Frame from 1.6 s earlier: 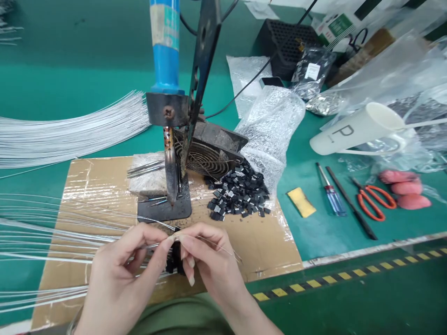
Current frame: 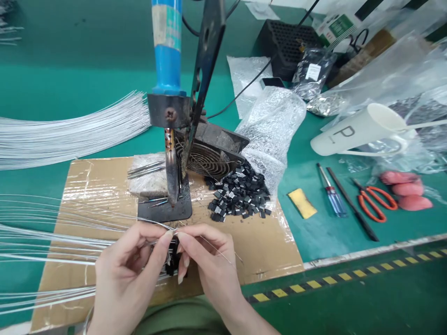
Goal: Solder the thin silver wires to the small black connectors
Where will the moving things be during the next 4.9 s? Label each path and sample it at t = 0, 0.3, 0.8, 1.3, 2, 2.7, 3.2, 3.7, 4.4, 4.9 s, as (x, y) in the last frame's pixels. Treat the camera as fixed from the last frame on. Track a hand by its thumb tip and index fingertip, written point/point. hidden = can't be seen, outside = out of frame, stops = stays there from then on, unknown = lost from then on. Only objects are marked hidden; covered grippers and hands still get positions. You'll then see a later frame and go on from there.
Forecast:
thin solder wire: (211, 244) (211, 242) (212, 239) (212, 241) (211, 246) (255, 254) (244, 260) (229, 247) (220, 243) (220, 243)
small bunch of silver wires: (77, 238) (79, 238) (81, 237) (82, 238) (85, 238) (86, 237) (87, 238) (88, 236) (94, 230) (91, 230)
small black connector: (218, 218) (218, 218) (218, 218) (218, 218) (218, 218) (218, 219) (220, 220) (189, 225) (181, 225) (180, 225)
left hand: (166, 238)/(166, 244) (166, 239)/(166, 246) (167, 240)/(166, 246) (167, 239)/(165, 243) (170, 236)/(169, 239) (165, 233)/(165, 236) (169, 234)/(164, 237) (172, 235)/(170, 238) (175, 234)/(174, 242) (175, 227)/(174, 236)
right hand: (180, 235)/(175, 238) (181, 236)/(178, 240) (182, 235)/(180, 242) (184, 234)/(179, 240) (187, 233)/(178, 236) (222, 221)/(219, 219) (219, 217)/(214, 219) (194, 225)/(187, 227) (186, 228)/(175, 224) (213, 225)/(197, 210)

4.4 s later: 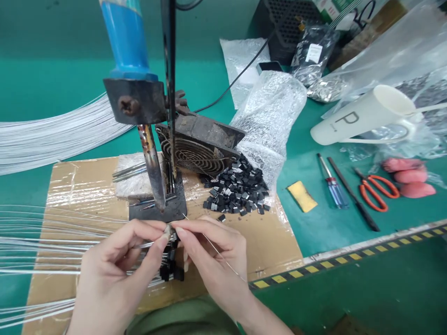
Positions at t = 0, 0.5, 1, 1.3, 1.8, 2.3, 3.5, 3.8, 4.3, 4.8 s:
thin solder wire: (215, 248) (216, 247) (211, 262) (208, 254) (209, 250) (209, 250) stops
small bunch of silver wires: (73, 245) (71, 245) (61, 243) (55, 244) (52, 244) (50, 244) stops
small black connector: (172, 230) (173, 230) (170, 220) (167, 216) stops
left hand: (167, 240)/(166, 248) (168, 232)/(167, 242) (162, 226)/(160, 232) (158, 220)/(159, 227) (156, 216)/(157, 221) (154, 217)/(154, 222) stops
right hand: (179, 233)/(166, 230) (208, 228)/(190, 212) (188, 242)/(193, 253) (185, 235)/(190, 248) (184, 231)/(190, 245) (182, 231)/(190, 245) (180, 231)/(187, 245) (180, 230)/(186, 245) stops

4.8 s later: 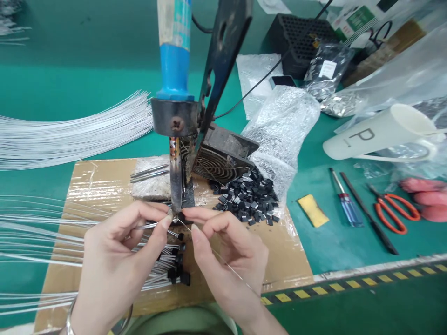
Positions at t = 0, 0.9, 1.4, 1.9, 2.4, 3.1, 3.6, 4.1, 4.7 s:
thin solder wire: (217, 256) (215, 258) (214, 260) (213, 261) (213, 260) (213, 261) (218, 259) (270, 244) (261, 236)
small bunch of silver wires: (73, 235) (74, 231) (73, 225) (72, 224) (74, 223) (72, 222) (74, 228) (64, 206) (64, 206)
small black connector: (180, 217) (180, 217) (179, 217) (180, 218) (180, 218) (180, 219) (180, 221) (174, 232) (174, 232)
left hand: (167, 220)/(167, 225) (168, 220)/(168, 225) (165, 222)/(166, 227) (165, 223)/(167, 228) (165, 223)/(165, 228) (165, 223)/(165, 229) (165, 223)/(166, 230) (82, 158)/(89, 156) (81, 137)/(77, 134)
right hand: (191, 230)/(196, 245) (189, 233)/(193, 245) (188, 233)/(192, 247) (187, 234)/(191, 247) (186, 233)/(190, 246) (186, 232)/(188, 244) (195, 230)/(197, 243) (247, 213)/(248, 224) (241, 212)/(244, 221)

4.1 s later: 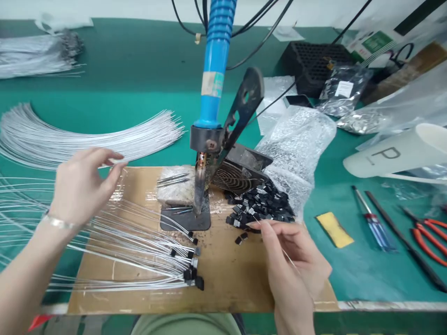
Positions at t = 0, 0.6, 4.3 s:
thin solder wire: (286, 255) (278, 247) (226, 280)
small bunch of silver wires: hidden (91, 154) (97, 229)
left hand: (121, 163)/(124, 162) (119, 146)/(115, 144) (163, 273)/(182, 245)
right hand: (262, 222)/(264, 234) (257, 222)/(260, 231) (193, 268)/(200, 291)

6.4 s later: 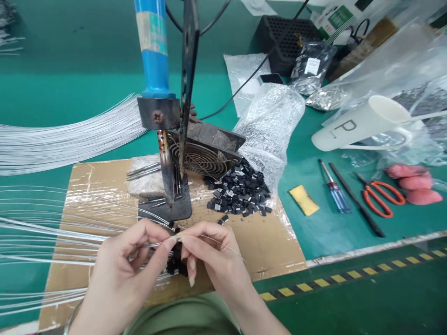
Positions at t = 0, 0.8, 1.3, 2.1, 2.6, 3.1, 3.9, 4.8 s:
left hand: (171, 240)/(170, 250) (170, 237)/(167, 246) (170, 236)/(167, 245) (170, 235)/(171, 241) (175, 233)/(175, 241) (170, 231)/(171, 237) (167, 240)/(163, 245) (168, 235)/(164, 237)
right hand: (182, 239)/(178, 243) (183, 232)/(180, 242) (185, 230)/(183, 242) (185, 229)/(181, 237) (185, 229)/(181, 238) (180, 230)/(178, 233) (183, 234)/(181, 241) (187, 230)/(176, 234)

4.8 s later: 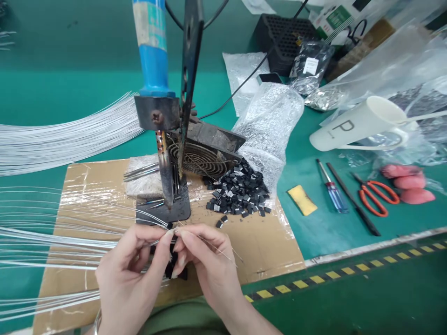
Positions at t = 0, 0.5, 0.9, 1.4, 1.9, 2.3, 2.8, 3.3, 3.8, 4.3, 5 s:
thin solder wire: (211, 246) (259, 250) (262, 246) (244, 242) (220, 240) (217, 243) (217, 244) (219, 245) (211, 249) (212, 247) (210, 243)
small bunch of silver wires: (77, 241) (81, 241) (81, 240) (78, 240) (79, 237) (80, 236) (80, 235) (80, 233) (76, 232) (73, 226) (72, 224)
small black connector: hidden (229, 213) (230, 215) (205, 224) (175, 226) (176, 227) (176, 226) (176, 227) (175, 222) (174, 213) (173, 210)
left hand: (166, 237)/(162, 239) (164, 237)/(161, 240) (165, 234)/(162, 239) (161, 232)/(158, 237) (167, 236)/(166, 241) (170, 237)/(171, 243) (172, 236)/(173, 243) (170, 229)/(168, 238) (169, 225)/(166, 233) (166, 217)/(165, 222) (164, 214)/(163, 221)
right hand: (186, 233)/(175, 237) (230, 221)/(222, 219) (233, 218)/(229, 215) (202, 225)/(203, 226) (176, 226)/(177, 230) (177, 226)/(178, 230) (176, 226)/(177, 230) (209, 226)/(197, 202) (198, 233)/(203, 249) (188, 229)/(196, 240) (185, 225)/(194, 236)

